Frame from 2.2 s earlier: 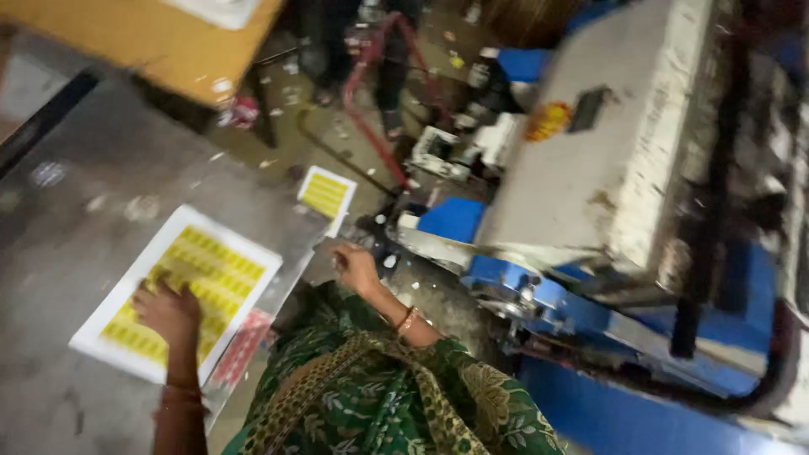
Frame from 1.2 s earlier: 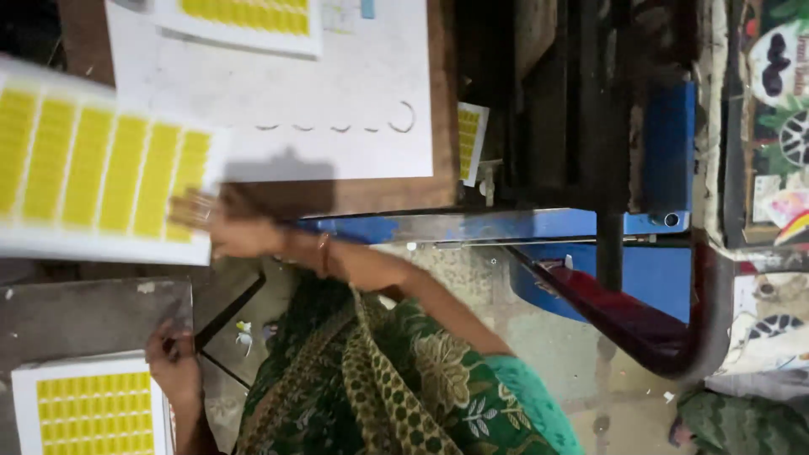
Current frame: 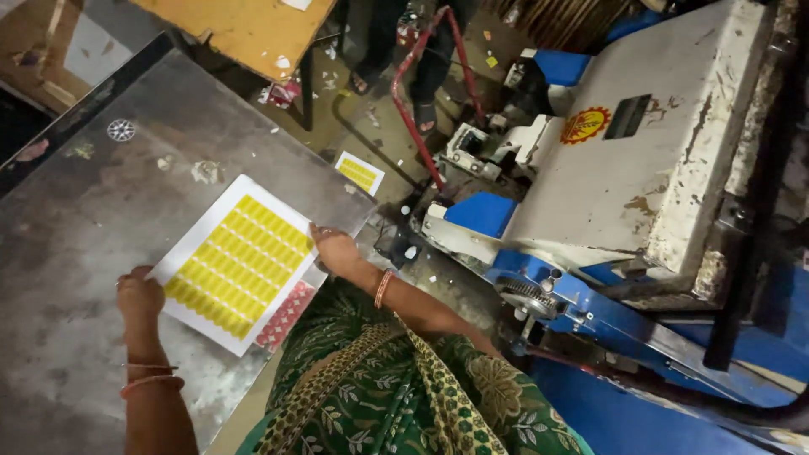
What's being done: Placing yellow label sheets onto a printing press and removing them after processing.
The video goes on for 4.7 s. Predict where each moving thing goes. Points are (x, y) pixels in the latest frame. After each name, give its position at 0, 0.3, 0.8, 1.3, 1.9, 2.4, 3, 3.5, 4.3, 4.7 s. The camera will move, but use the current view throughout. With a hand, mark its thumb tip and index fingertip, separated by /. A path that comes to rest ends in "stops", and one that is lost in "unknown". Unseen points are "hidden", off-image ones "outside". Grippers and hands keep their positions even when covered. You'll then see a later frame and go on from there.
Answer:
yellow label sheet: (650, 111) (650, 111) (650, 111) (414, 115) (241, 251) (260, 247) (212, 264) (212, 264) hidden hidden
yellow label sheet: hidden hidden outside outside outside hidden hidden (590, 110) (240, 233) (242, 255)
left hand: (150, 273)/(153, 265) (200, 253)/(183, 244) (316, 215)/(307, 200) (347, 223)/(342, 201) (185, 271)/(182, 278) (186, 261)/(178, 249) (340, 221)/(332, 202) (345, 221)/(340, 202) (174, 260)/(178, 259) (174, 271)/(148, 257)
right hand: (324, 253)/(314, 223) (380, 240)/(372, 220) (745, 158)/(725, 153) (431, 191)/(432, 159) (308, 264)/(287, 241) (330, 243)/(318, 211) (528, 199)/(520, 206) (547, 129)/(572, 126) (291, 261)/(264, 227) (322, 248)/(306, 209)

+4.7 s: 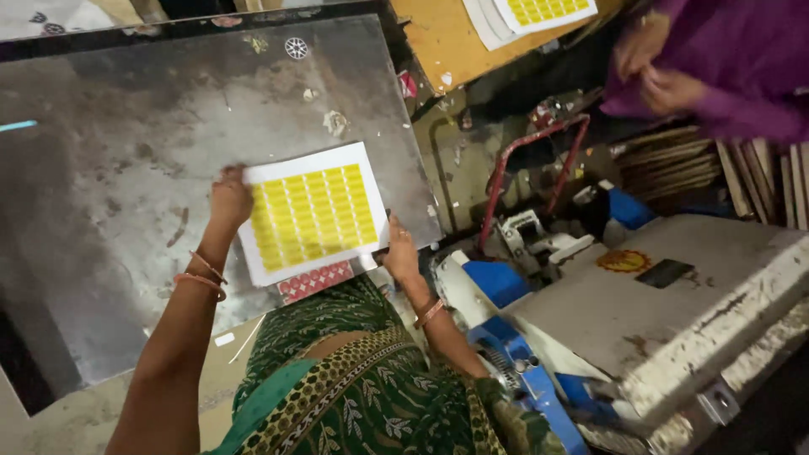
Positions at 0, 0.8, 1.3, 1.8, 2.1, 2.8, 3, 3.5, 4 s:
yellow label sheet: (312, 214) (277, 201) (277, 201) (277, 201) hidden hidden hidden hidden hidden
yellow label sheet: hidden hidden (665, 283) (495, 195) (322, 219) (298, 217) (299, 216) (295, 210) (297, 186)
left hand: (245, 186)/(234, 161) (393, 229)/(398, 216) (414, 246)/(424, 228) (427, 248)/(417, 213) (251, 196)/(256, 199) (241, 233)/(239, 239) (233, 216)/(219, 212) (221, 171)/(222, 167) (386, 209)/(410, 199)
right hand: (378, 251)/(389, 212) (581, 336)/(570, 333) (598, 269)/(621, 279) (428, 235)/(426, 226) (346, 255)/(348, 224) (365, 229)/(380, 217) (361, 240)/(380, 215) (360, 246)/(375, 218) (371, 202)/(360, 182)

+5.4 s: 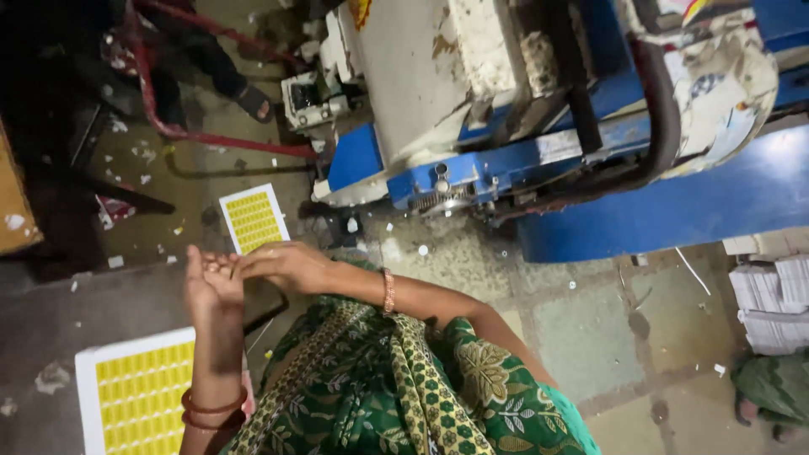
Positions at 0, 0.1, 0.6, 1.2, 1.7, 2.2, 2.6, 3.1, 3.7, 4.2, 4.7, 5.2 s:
yellow label sheet: hidden hidden outside (146, 216) (169, 418) (183, 394) (146, 426) (146, 426) (146, 426) hidden hidden hidden
yellow label sheet: hidden hidden hidden outside outside outside outside outside (126, 238) (163, 426) (180, 412) (138, 436)
left hand: (181, 252)/(206, 262) (193, 246)/(208, 249) (199, 273)/(203, 269) (237, 268)/(207, 265) outside (143, 447)/(131, 440) (180, 349)/(149, 350) (190, 302)/(169, 297) (233, 278)/(186, 274) outside outside (196, 316)/(172, 308)
right hand: (265, 276)/(236, 275) (291, 234)/(285, 228) outside (233, 240)/(217, 233) (226, 370)/(191, 365) (238, 334)/(200, 313) (277, 248)/(267, 244) outside (208, 260)/(189, 260) (222, 382)/(176, 377) (232, 350)/(189, 333) (308, 168)/(308, 176)

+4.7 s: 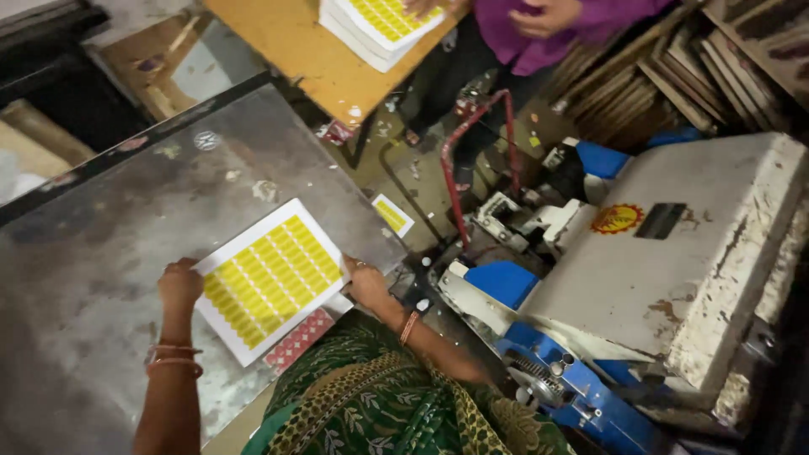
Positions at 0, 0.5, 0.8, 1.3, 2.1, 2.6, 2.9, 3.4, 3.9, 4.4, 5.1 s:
yellow label sheet: (271, 279) (247, 262) (247, 262) (247, 262) hidden hidden hidden hidden hidden hidden hidden
yellow label sheet: hidden hidden hidden (460, 167) (254, 289) (261, 279) (224, 264) (224, 264) (224, 264) hidden hidden
yellow label sheet: (392, 13) (392, 13) (392, 13) (392, 13) (392, 13) (392, 13) (392, 13) (392, 13) (415, 177) (258, 271) (257, 273)
left hand: (194, 267)/(193, 256) (354, 246)/(352, 226) (373, 238)/(369, 221) (370, 258)/(367, 250) (183, 286)/(162, 280) (185, 268)/(176, 255) (314, 252)/(305, 231) (366, 243)/(363, 226) (385, 257)/(382, 233) (200, 276)/(196, 278) (185, 263)/(180, 253)
right hand: (345, 289)/(346, 250) (533, 266)/(525, 268) (764, 293)/(755, 288) (457, 254)/(476, 215) (329, 310)/(306, 258) (347, 290)/(347, 254) (442, 278)/(436, 275) (716, 254)/(701, 250) (442, 238)/(430, 214) (322, 289)/(313, 261) (340, 282)/(338, 247)

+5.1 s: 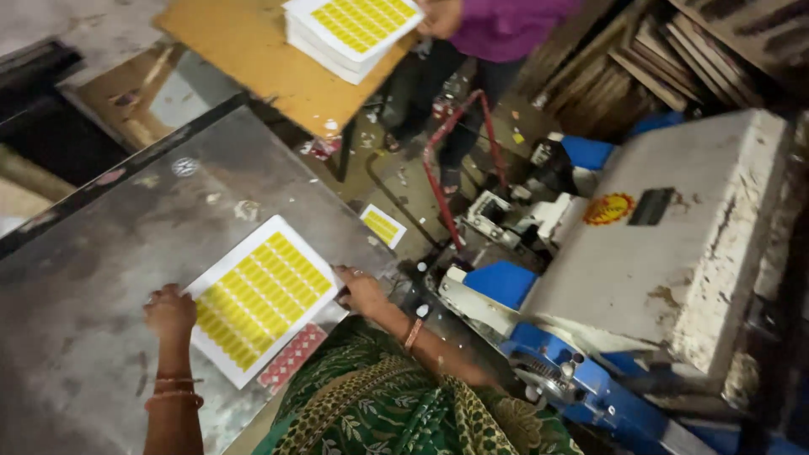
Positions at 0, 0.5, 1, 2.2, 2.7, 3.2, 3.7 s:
yellow label sheet: (259, 298) (274, 279) (274, 279) hidden hidden hidden hidden
yellow label sheet: hidden hidden (572, 179) (247, 306) (240, 288) stops
yellow label sheet: (363, 18) (363, 18) (363, 18) (363, 18) (363, 18) (363, 18) (412, 178)
left hand: (187, 295)/(181, 285) (338, 262)/(330, 240) (350, 265)/(327, 249) (177, 296)/(170, 283) (267, 269)/(253, 254) (339, 256)/(332, 243) (360, 269)/(356, 252)
right hand: (342, 300)/(338, 265) (617, 274)/(620, 274) (520, 214)/(553, 203) (325, 302)/(318, 266) (405, 281)/(402, 271) (739, 261)/(720, 256) (428, 252)/(426, 222)

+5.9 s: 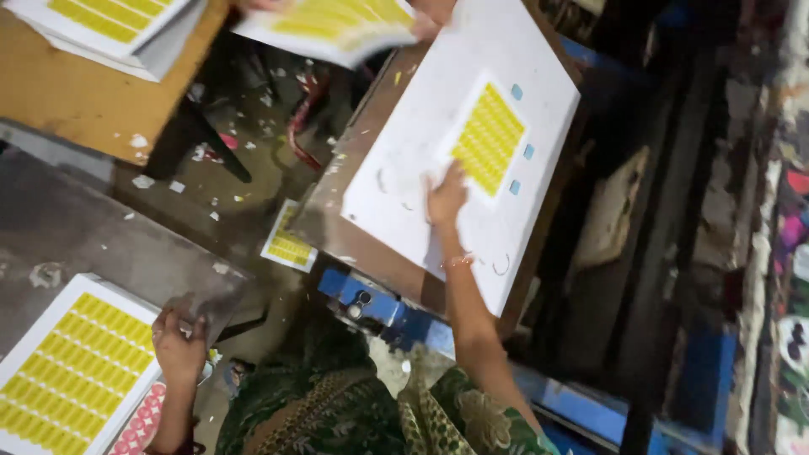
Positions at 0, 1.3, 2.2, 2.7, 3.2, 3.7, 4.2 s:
yellow label sheet: (488, 139) (75, 358) (75, 358) (75, 358) hidden hidden hidden
yellow label sheet: (339, 18) (339, 18) (339, 18) (273, 166) (86, 312) (104, 355) (129, 349)
left hand: (202, 314)/(187, 304) outside/(30, 310) (232, 284)/(240, 279) (217, 296)/(225, 291) (75, 350)/(83, 351) (66, 383)/(44, 395) (48, 369)/outside
right hand: (425, 179)/(456, 163) (21, 450)/outside (588, 231)/(572, 238) (306, 249)/(306, 207) (129, 382)/(95, 360) (186, 353)/(148, 293) (235, 322)/(219, 292)

